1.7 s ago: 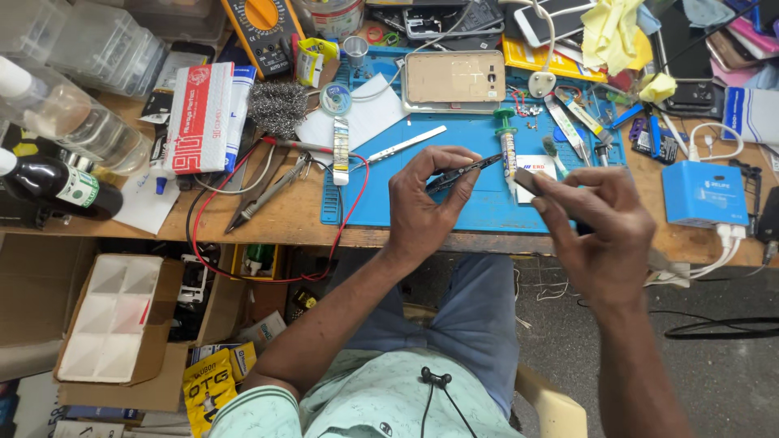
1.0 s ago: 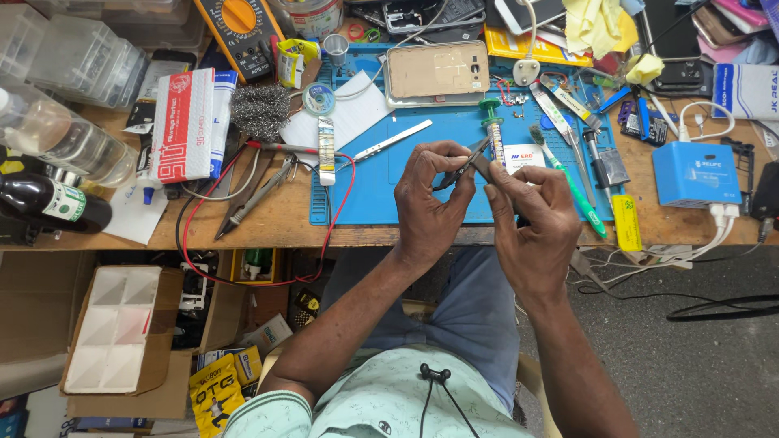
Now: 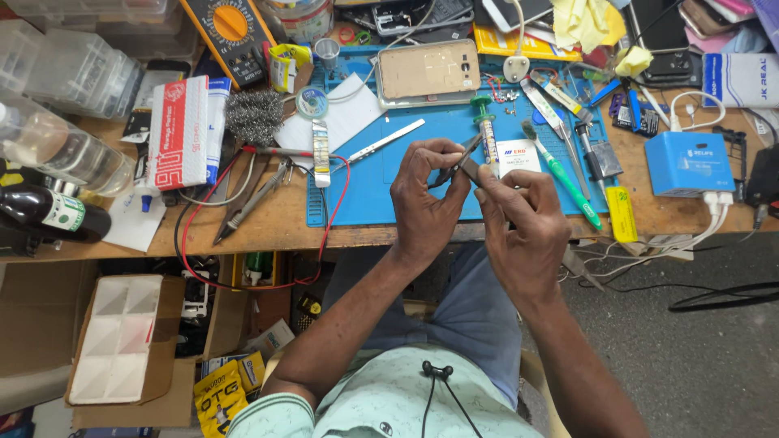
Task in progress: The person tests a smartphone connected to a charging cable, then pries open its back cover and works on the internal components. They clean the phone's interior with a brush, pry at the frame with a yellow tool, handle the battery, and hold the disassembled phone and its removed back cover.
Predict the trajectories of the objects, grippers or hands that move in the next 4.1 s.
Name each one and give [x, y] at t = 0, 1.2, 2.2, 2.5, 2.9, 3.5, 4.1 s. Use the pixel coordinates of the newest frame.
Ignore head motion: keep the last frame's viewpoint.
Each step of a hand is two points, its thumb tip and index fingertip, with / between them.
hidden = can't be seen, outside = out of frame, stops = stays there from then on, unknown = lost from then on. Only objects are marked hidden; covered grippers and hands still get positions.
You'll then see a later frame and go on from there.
opened smartphone with exposed blue circuit board: [456, 162] [460, 162] [456, 159] [431, 148] [425, 147] [423, 157] [431, 161]
long flat metal file: [531, 224] [536, 221] [536, 213] [596, 185] [624, 160] stops
green and white toothbrush: [564, 178] [564, 178] [564, 178] [564, 178] [564, 178] [580, 152] [477, 196]
left hand: [468, 164]/[456, 159] [472, 167]/[457, 160] [467, 164]/[456, 158] [442, 148]/[432, 138] [433, 144]/[428, 132] [428, 151]/[422, 141] [445, 157]/[431, 154]
right hand: [479, 191]/[486, 167] [482, 190]/[488, 165] [483, 184]/[489, 159] [560, 156]/[568, 136] [573, 127]/[577, 103] [570, 141]/[571, 122] [488, 197]/[464, 148]

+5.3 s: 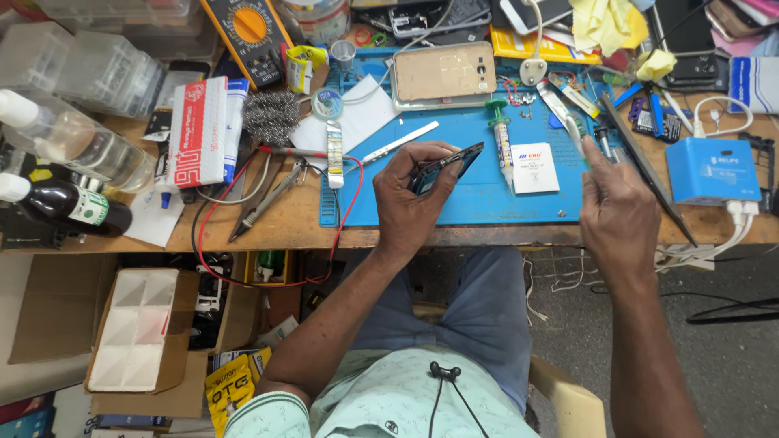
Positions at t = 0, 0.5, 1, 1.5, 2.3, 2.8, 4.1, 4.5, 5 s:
opened smartphone with exposed blue circuit board: [448, 167] [443, 161] [443, 184] [454, 223] [347, 152] [330, 155] [330, 147] [311, 153] [393, 159]
green and white toothbrush: [595, 173] [587, 181] [579, 183] stops
gold phone back cover: [444, 71] [444, 71] [444, 71] [444, 71] [430, 76] [425, 162] stops
silver phone midframe: hidden hidden hidden hidden [428, 52] [428, 74] [400, 104] [452, 99] [389, 153]
left hand: [458, 165]/[447, 157] [445, 149]/[437, 142] [390, 154]/[375, 151] [383, 211]/[436, 187] [290, 167]/[319, 129] [276, 173]/[307, 126] [288, 161]/[310, 130] [270, 167]/[300, 131] [345, 159]/[366, 132]
right hand: [587, 179]/[584, 141] [576, 180]/[582, 143] [475, 211]/[483, 180] [439, 144]/[427, 129] [479, 89]/[469, 73] [460, 93]/[445, 79] [436, 118]/[430, 106] [490, 114]/[483, 99] [423, 162]/[416, 148]

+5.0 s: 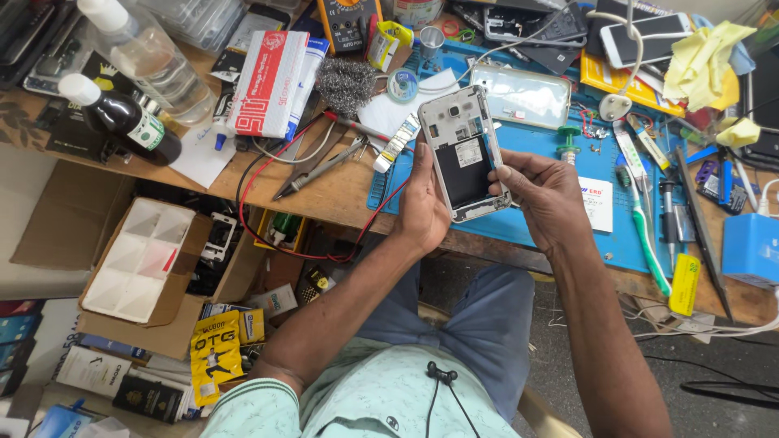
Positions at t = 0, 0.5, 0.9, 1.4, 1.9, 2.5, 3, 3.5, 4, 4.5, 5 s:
opened smartphone with exposed blue circuit board: [466, 161] [419, 140] [391, 190] [328, 187] [315, 189] [321, 220] [409, 220] [416, 218] [417, 229] stops
gold phone back cover: [499, 171] [499, 171] [499, 171] [499, 170] [574, 145] [578, 153] stops
silver phone midframe: [464, 153] [541, 121] [477, 164] [400, 128] [387, 135] [404, 174] [483, 195] [501, 202] [503, 211] stops
left hand: [420, 148]/[445, 126] [372, 139]/[414, 114] [366, 195]/[407, 172] [312, 194]/[340, 164] [296, 192]/[324, 161] [298, 216]/[338, 198] [398, 212]/[427, 204] [401, 231]/[434, 207] [402, 252]/[437, 216] stops
right hand: [500, 171]/[493, 155] [570, 142]/[574, 124] [491, 202]/[481, 189] [502, 206]/[519, 135] [570, 181]/[597, 123] [443, 134]/[438, 129] [523, 183]/[523, 172] [484, 224]/[483, 217] [482, 234]/[476, 225] [472, 241]/[468, 227] [465, 238]/[462, 222]

